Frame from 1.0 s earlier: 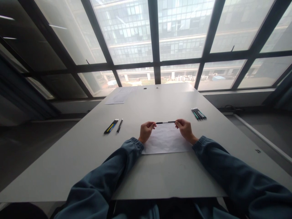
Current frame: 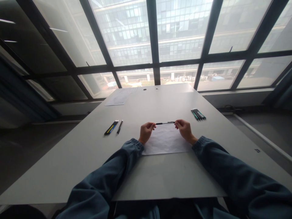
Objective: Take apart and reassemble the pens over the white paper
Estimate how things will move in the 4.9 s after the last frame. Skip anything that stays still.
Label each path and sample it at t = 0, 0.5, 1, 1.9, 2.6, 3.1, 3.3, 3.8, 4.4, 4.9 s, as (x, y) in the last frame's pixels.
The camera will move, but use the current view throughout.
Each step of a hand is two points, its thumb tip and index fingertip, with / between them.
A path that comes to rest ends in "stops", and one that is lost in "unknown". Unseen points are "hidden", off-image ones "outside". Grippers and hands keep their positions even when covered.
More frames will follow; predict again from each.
left hand: (156, 124)/(156, 126) (155, 124)/(156, 127) (155, 124)/(156, 127) (155, 123)/(156, 128) (155, 123)/(155, 129) (154, 123)/(154, 129) stops

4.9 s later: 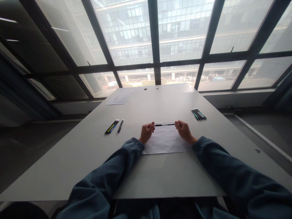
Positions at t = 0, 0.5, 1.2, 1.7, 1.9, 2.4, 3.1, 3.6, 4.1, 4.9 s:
left hand: (154, 122)/(154, 131) (154, 123)/(154, 131) (154, 123)/(155, 132) (158, 125)/(157, 124) (157, 125)/(157, 124) (156, 124)/(154, 127) (155, 125)/(152, 131) (154, 124)/(151, 132) (157, 125)/(156, 122) (157, 124)/(156, 125)
right hand: (175, 122)/(177, 128) (175, 122)/(178, 129) (176, 122)/(178, 129) (175, 123)/(175, 123) (174, 124)/(173, 123) (173, 124)/(174, 127) (173, 125)/(173, 127) (172, 126)/(172, 126) (173, 123)/(173, 124) (173, 123)/(174, 123)

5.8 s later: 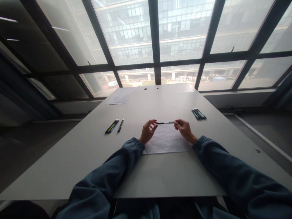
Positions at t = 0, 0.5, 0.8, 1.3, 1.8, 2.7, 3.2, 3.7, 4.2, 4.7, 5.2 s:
clear pen barrel with black grip: (167, 123) (167, 123) (167, 123) (166, 123) (167, 123) (167, 123) (167, 123) (167, 123) (168, 122) (173, 119) (171, 121)
left hand: (158, 125)/(157, 121) (157, 124)/(157, 124) (157, 124)/(157, 125) (156, 124)/(156, 130) (159, 125)/(156, 121) (157, 124)/(157, 127) (156, 124)/(156, 131) (158, 125)/(159, 123) (157, 125)/(157, 125) (153, 123)/(153, 123) (154, 122)/(155, 124)
right hand: (174, 123)/(174, 123) (174, 123)/(174, 123) (174, 123)/(174, 123) (174, 123)/(174, 123) (175, 122)/(175, 123) (174, 123)/(174, 123) (174, 123)/(174, 123) (175, 122)/(175, 123) (176, 122)/(176, 122) (181, 119)/(180, 119) (178, 121)/(178, 120)

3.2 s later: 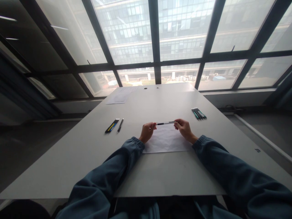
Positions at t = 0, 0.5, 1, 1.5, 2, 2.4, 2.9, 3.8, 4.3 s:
clear pen barrel with black grip: (167, 123) (167, 122) (168, 122) (173, 119) (171, 121) (169, 123) stops
thin pen ink refill: hidden hidden hidden (159, 121) (159, 120) (165, 128) (165, 131) (169, 127) (169, 128)
left hand: (156, 123)/(156, 130) (158, 124)/(159, 122) (157, 124)/(157, 124) (153, 122)/(153, 122) (154, 122)/(155, 123) (160, 128)/(160, 129) (160, 131)/(161, 132) (159, 128)/(159, 129) (156, 124)/(155, 126)
right hand: (174, 122)/(174, 123) (175, 122)/(175, 122) (175, 121)/(176, 122) (180, 119)/(180, 118) (178, 120)/(178, 119) (174, 123)/(174, 121) (177, 125)/(175, 124) (174, 126)/(173, 129) (174, 127)/(173, 130)

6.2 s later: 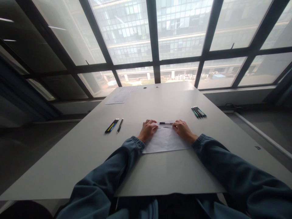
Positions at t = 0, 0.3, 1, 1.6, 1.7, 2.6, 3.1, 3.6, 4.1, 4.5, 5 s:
left hand: (157, 128)/(158, 129) (157, 128)/(158, 129) (158, 127)/(158, 128) (158, 127)/(159, 128) (158, 127)/(158, 128) (160, 128)/(160, 128) (154, 125)/(153, 122) (154, 126)/(155, 126) (158, 124)/(157, 124) (159, 126)/(159, 125) (160, 127)/(161, 125)

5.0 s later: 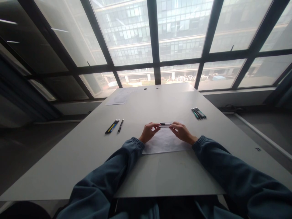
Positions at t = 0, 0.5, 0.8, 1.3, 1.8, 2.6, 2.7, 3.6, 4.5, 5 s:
thin pen ink refill: (166, 127) (165, 129) (165, 130) (165, 130) (164, 127) (159, 122) (158, 121) (159, 123) hidden hidden
left hand: (160, 128)/(161, 126) (162, 130)/(162, 129) (163, 131)/(162, 130) (162, 131)/(162, 132) (160, 128)/(160, 129) (156, 124)/(156, 125) (155, 123)/(155, 125) (156, 124)/(156, 125) (159, 127)/(160, 128) (159, 127)/(160, 126)
right hand: (171, 128)/(169, 130) (170, 129)/(170, 131) (170, 130)/(170, 133) (169, 131)/(168, 133) (179, 120)/(176, 115) (174, 125)/(173, 125) (175, 123)/(174, 124) (177, 123)/(175, 124) (172, 127)/(171, 127) (172, 127)/(171, 127)

